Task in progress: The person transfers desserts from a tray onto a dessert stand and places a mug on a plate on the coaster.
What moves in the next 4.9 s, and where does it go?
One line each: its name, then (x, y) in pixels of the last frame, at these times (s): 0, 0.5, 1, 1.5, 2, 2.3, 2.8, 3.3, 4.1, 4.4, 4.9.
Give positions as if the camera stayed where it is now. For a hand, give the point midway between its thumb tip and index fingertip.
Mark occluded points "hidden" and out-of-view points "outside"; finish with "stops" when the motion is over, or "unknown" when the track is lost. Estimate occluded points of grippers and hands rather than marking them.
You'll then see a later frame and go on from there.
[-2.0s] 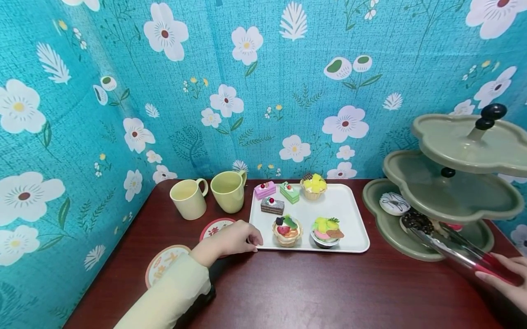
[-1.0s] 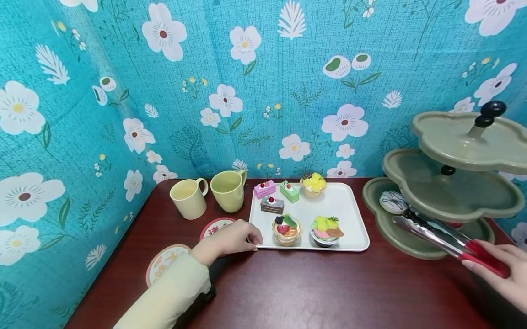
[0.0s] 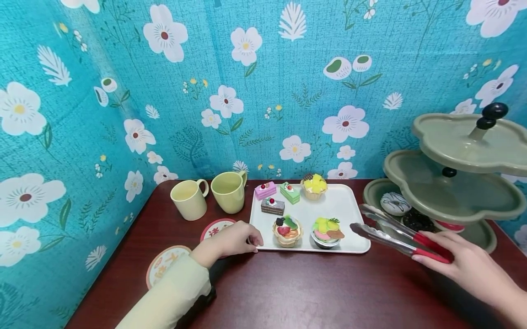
metal tongs with red handles: (403, 237) (385, 242) (373, 243) (364, 242) (360, 240) (357, 240) (353, 238) (352, 236) (355, 231) (361, 226) (369, 221)
brown cupcake with green and pink toppings: (327, 233) (327, 233) (327, 233) (326, 232) (325, 229) (325, 229) (322, 228) (322, 227) (323, 221) (329, 215) (334, 209)
right hand: (426, 249) (409, 255) (399, 254) (386, 252) (383, 250) (378, 248) (374, 246) (373, 244) (376, 236) (386, 233) (394, 231)

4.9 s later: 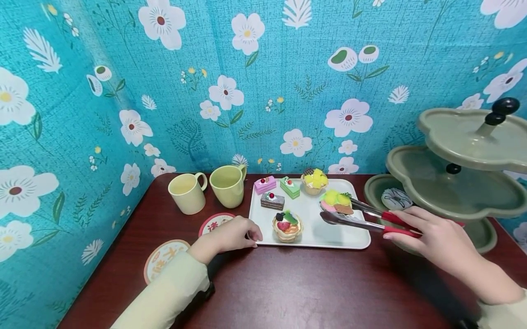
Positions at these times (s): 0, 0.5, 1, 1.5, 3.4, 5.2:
metal tongs with red handles: (371, 218) (387, 208) (406, 200) (433, 195) (444, 175) hidden
brown cupcake with green and pink toppings: (336, 206) (351, 193) (370, 180) (395, 170) (411, 154) (412, 156)
right hand: (398, 229) (416, 224) (435, 215) (462, 205) (471, 176) unknown

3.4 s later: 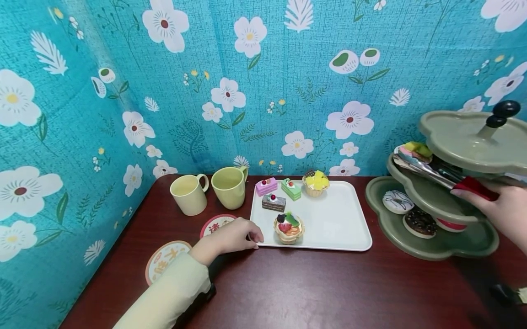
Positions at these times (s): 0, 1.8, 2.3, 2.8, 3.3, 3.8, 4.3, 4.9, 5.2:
metal tongs with red handles: (445, 177) hidden hidden (457, 207) (421, 218) (383, 231) (354, 245) (339, 242) (333, 241)

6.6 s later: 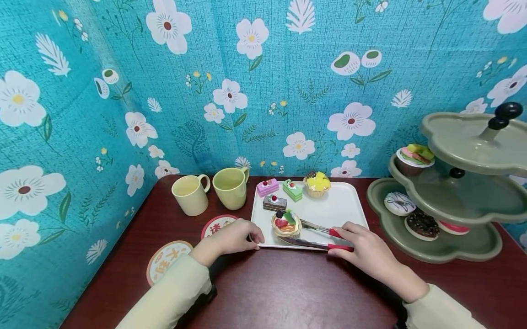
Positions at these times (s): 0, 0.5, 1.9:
metal tongs with red handles: (319, 238) (321, 235) (386, 217)
tan cupcake with berries and leaf: (287, 226) (289, 223) (346, 194)
right hand: (337, 244) (341, 241) (412, 230)

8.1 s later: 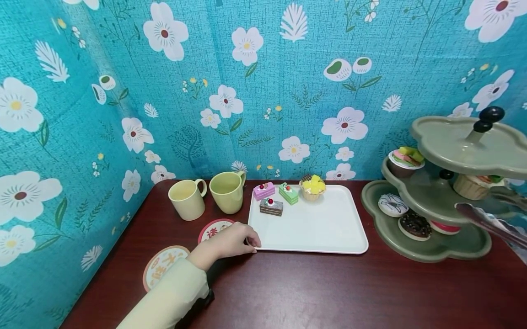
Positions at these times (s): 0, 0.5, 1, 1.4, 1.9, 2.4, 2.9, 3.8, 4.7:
metal tongs with red handles: hidden hidden hidden (394, 208) (357, 216) (352, 211) (343, 206) (333, 204) (334, 205)

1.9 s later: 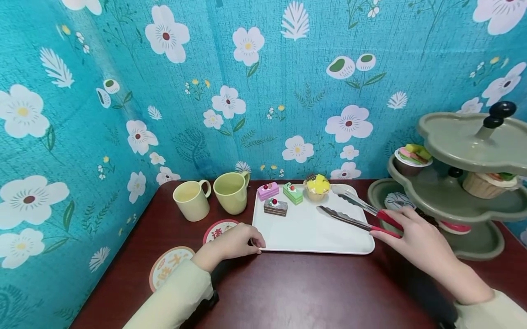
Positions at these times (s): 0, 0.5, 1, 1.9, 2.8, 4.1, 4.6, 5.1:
metal tongs with red handles: (362, 216) (357, 210) (348, 206) (338, 203) (339, 204) (355, 218) (365, 221) (383, 220)
cupcake with yellow fruit topping: (316, 187) (316, 187) (316, 187) (316, 188) (318, 190) (324, 199) (332, 199) (346, 197)
right hand: (384, 225) (376, 219) (369, 215) (358, 211) (359, 212) (376, 225) (388, 228) (407, 230)

